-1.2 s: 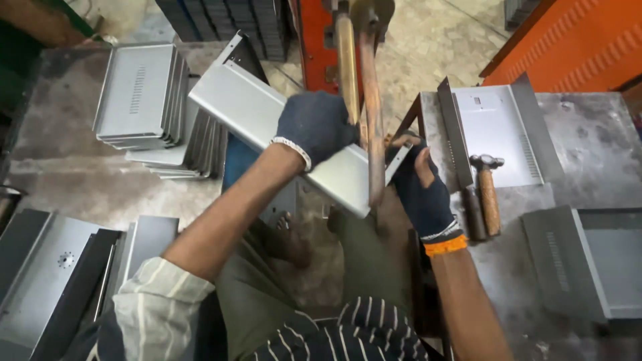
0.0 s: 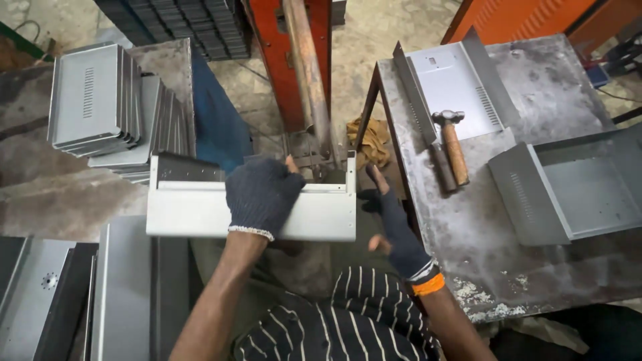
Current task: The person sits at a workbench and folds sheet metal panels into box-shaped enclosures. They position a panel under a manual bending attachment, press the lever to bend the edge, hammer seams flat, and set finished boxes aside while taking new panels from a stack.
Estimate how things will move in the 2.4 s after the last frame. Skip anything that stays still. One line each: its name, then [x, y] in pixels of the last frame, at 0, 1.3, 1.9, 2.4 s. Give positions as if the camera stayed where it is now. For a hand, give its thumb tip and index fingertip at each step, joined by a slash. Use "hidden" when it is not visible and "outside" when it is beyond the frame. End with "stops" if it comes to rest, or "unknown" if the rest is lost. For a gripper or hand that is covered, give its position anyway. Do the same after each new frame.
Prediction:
folded gray sheet metal enclosure: [251, 206] [273, 202] [272, 199] [284, 204]
ball-peen hammer with wooden handle: [452, 143] [412, 242] [416, 233] [448, 119]
left hand: [296, 162]/[281, 180] [301, 156]/[290, 175] [298, 154]/[288, 174] [308, 159]/[299, 180]
right hand: [364, 248]/[377, 168] [413, 213]/[400, 209] [402, 205]/[391, 205] [438, 131]/[446, 115]

